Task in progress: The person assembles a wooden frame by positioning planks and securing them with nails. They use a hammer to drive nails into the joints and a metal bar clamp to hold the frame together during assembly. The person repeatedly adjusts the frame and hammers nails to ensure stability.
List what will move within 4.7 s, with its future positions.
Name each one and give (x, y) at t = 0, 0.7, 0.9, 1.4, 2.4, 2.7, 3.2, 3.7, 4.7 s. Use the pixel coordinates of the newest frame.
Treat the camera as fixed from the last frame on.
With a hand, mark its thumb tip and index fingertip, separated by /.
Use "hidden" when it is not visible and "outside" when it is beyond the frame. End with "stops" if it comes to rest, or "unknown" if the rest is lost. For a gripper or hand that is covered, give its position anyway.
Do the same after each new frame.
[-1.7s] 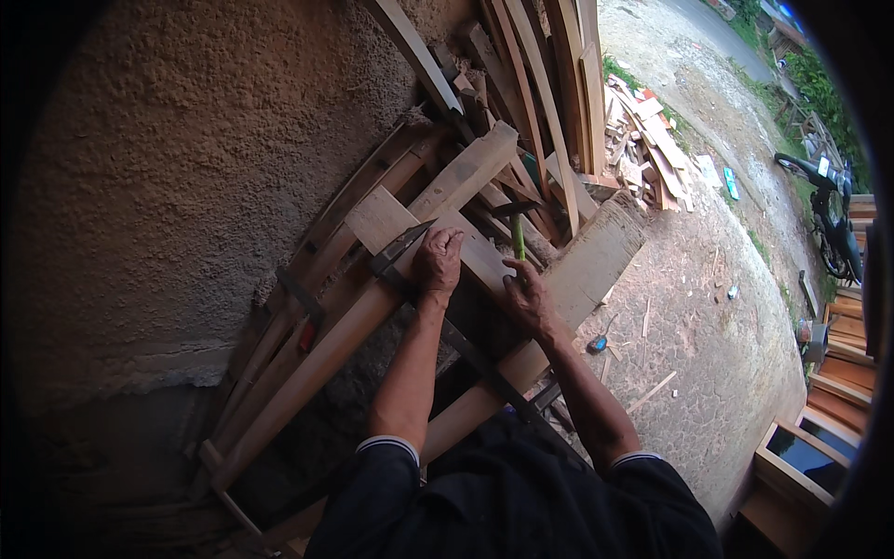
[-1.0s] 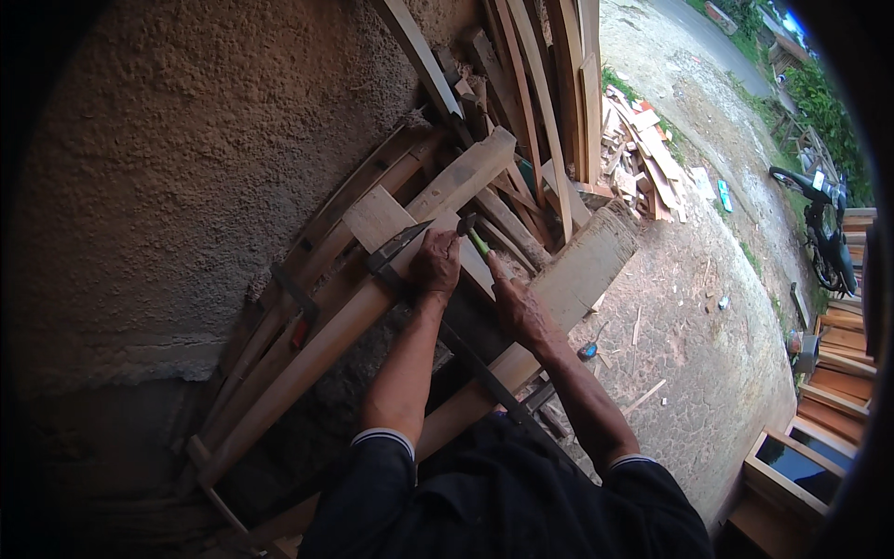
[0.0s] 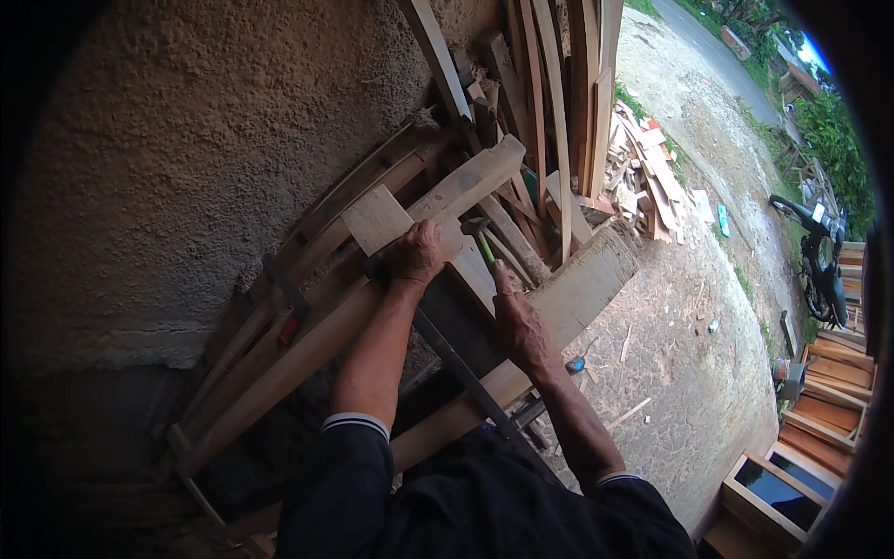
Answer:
left hand: (437, 230)/(429, 230) (439, 232)/(430, 235) (438, 229)/(430, 233) (439, 228)/(430, 228) (440, 231)/(432, 232) (441, 232)/(431, 234) (441, 230)/(432, 231) (441, 229)/(432, 231) (457, 233)/(438, 224)

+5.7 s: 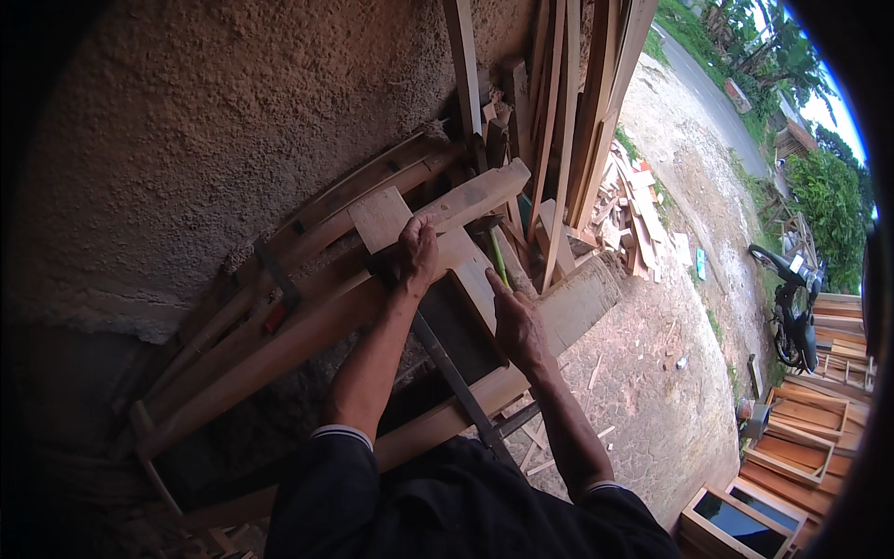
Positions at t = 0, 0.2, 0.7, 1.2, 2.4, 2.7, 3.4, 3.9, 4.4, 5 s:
hammer with green handle: (497, 252) (486, 243) (481, 241) (483, 244) (477, 271) stops
small metal nail: hidden hidden hidden (459, 275) (453, 259) (448, 258) hidden hidden hidden hidden
left hand: (434, 229)/(435, 220) (445, 258)/(447, 237) (444, 269)/(453, 254) (456, 277)/(459, 277) (448, 262)/(446, 261) (448, 262)/(446, 262) (432, 232)/(422, 235) stops
right hand: (499, 304)/(491, 273) (475, 291)/(474, 275) (464, 285)/(467, 280) (466, 278)/(469, 276) (489, 321)/(491, 281) stops

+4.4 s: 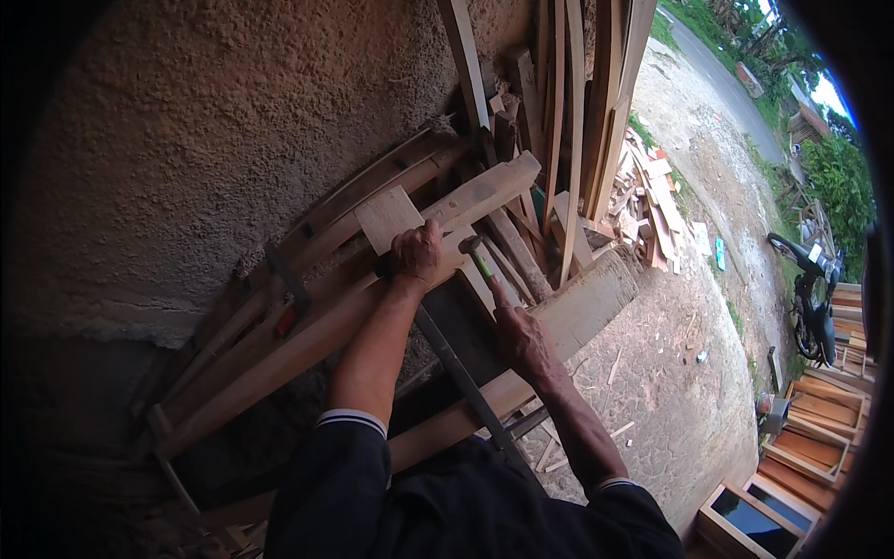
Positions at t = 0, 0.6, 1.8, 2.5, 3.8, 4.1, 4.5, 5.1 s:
hammer with green handle: (482, 266) (482, 272) (483, 276) (489, 260) (493, 254) (501, 252) (533, 270) (507, 265)
small metal nail: hidden hidden hidden hidden (469, 281) (457, 262) (459, 258) (463, 253)
left hand: (440, 229)/(429, 231) (440, 229)/(429, 231) (440, 230)/(431, 232) (440, 228)/(431, 231) (463, 286)/(465, 284) (457, 261)/(457, 262) (458, 252)/(454, 252) (459, 252)/(454, 253)
right hand: (505, 324)/(501, 280) (504, 325)/(500, 283) (507, 326)/(497, 283) (508, 308)/(503, 264) (474, 288)/(473, 287) (484, 286)/(484, 275) (513, 309)/(516, 289) (505, 314)/(510, 278)

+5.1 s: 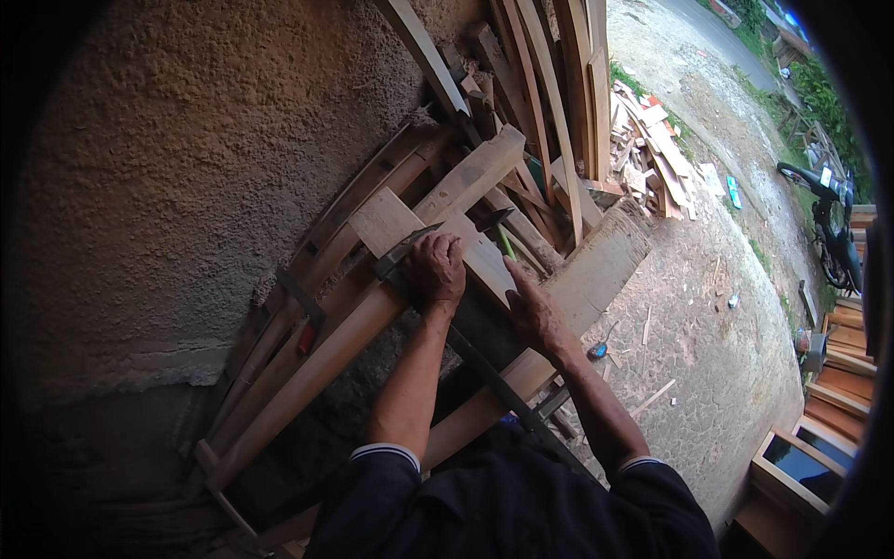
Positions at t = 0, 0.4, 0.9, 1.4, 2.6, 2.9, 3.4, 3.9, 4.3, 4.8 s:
hammer with green handle: (504, 245) (479, 246) (486, 245) (475, 247) (474, 238) (478, 242) (493, 243) (476, 248) (477, 238) (507, 230)
left hand: (457, 240)/(453, 242) (459, 241)/(456, 241) (449, 239)/(447, 234) (443, 235)/(440, 230) (444, 236)/(442, 230) (443, 236)/(442, 231) (444, 234)/(442, 230) (445, 238)/(442, 229) (442, 236)/(443, 230) (463, 235)/(440, 223)
right hand: (512, 295)/(510, 257) (507, 299)/(498, 257) (517, 297)/(505, 255) (515, 293)/(498, 250) (516, 287)/(500, 244) (519, 287)/(500, 245) (518, 286)/(501, 246) (517, 291)/(500, 250) (522, 291)/(500, 250) (538, 279)/(525, 237)

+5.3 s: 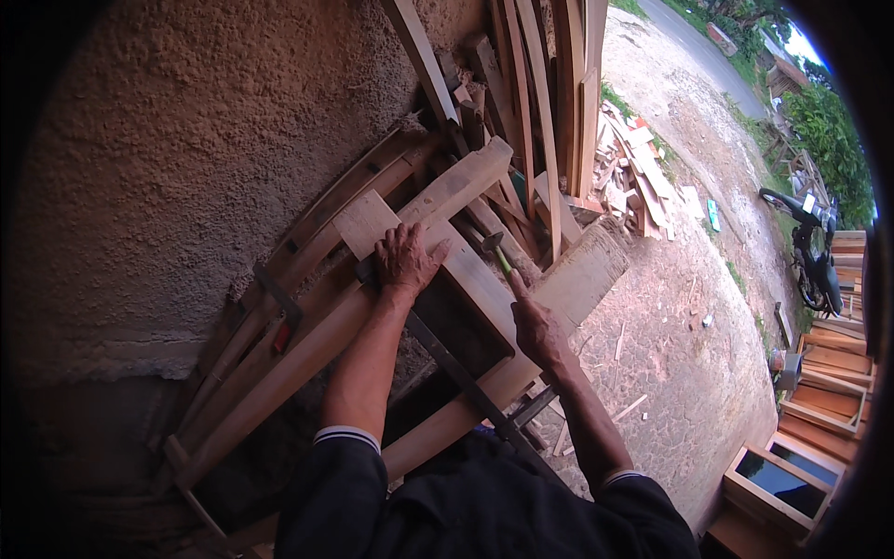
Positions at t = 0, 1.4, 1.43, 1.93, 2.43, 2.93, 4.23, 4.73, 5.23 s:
hammer with green handle: (503, 261) (590, 276) (592, 275) (593, 289) stops
long metal bar clamp: (460, 375) (460, 375) (460, 375) (479, 406) stops
left hand: (439, 241)/(419, 226) (427, 240)/(410, 231) (427, 240)/(410, 230) (417, 235)/(405, 225) (416, 236)/(406, 227) (417, 234)/(402, 226) stops
right hand: (519, 311)/(516, 270) (577, 313)/(588, 288) (577, 315)/(588, 290) (557, 391)/(546, 393) (534, 410)/(527, 400) (532, 407)/(523, 395) (542, 405)/(551, 379) (537, 408)/(536, 386) (540, 417)/(526, 402)

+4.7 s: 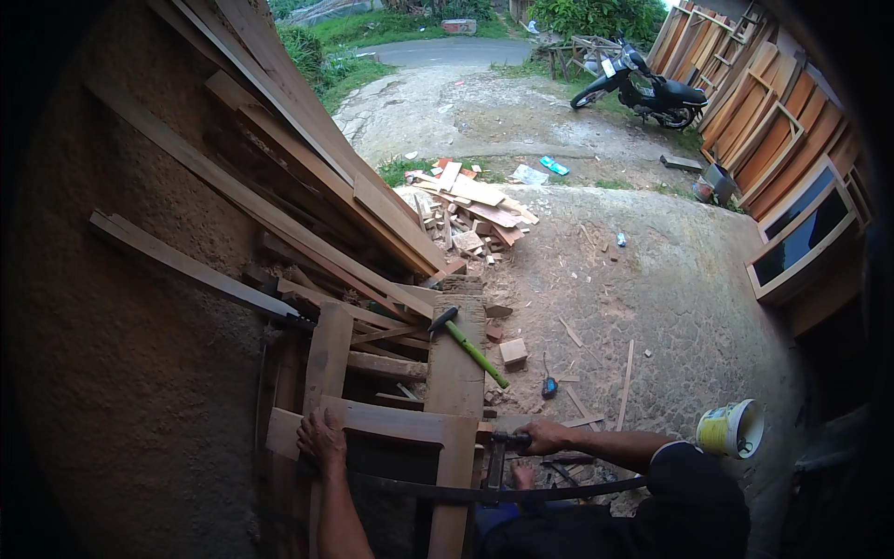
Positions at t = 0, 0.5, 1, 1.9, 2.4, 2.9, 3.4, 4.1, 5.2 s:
long metal bar clamp: (468, 495) (467, 496) (469, 497) (467, 497) (467, 497) (469, 497) (472, 497) (445, 423) (446, 367)
left hand: (328, 413)/(315, 414) (328, 412)/(314, 411) (328, 411)/(313, 410) (329, 410)/(314, 412) (328, 411)/(313, 412) (329, 410)/(313, 412) (330, 409)/(316, 412) (273, 405)/(255, 401) outside
right hand: (523, 454)/(508, 440) (526, 460)/(509, 459) (524, 456)/(507, 438) (528, 451)/(519, 432) (526, 449)/(529, 425) (521, 446)/(522, 426) (529, 501)/(537, 490) (510, 432)/(529, 426) (470, 375)/(476, 365)

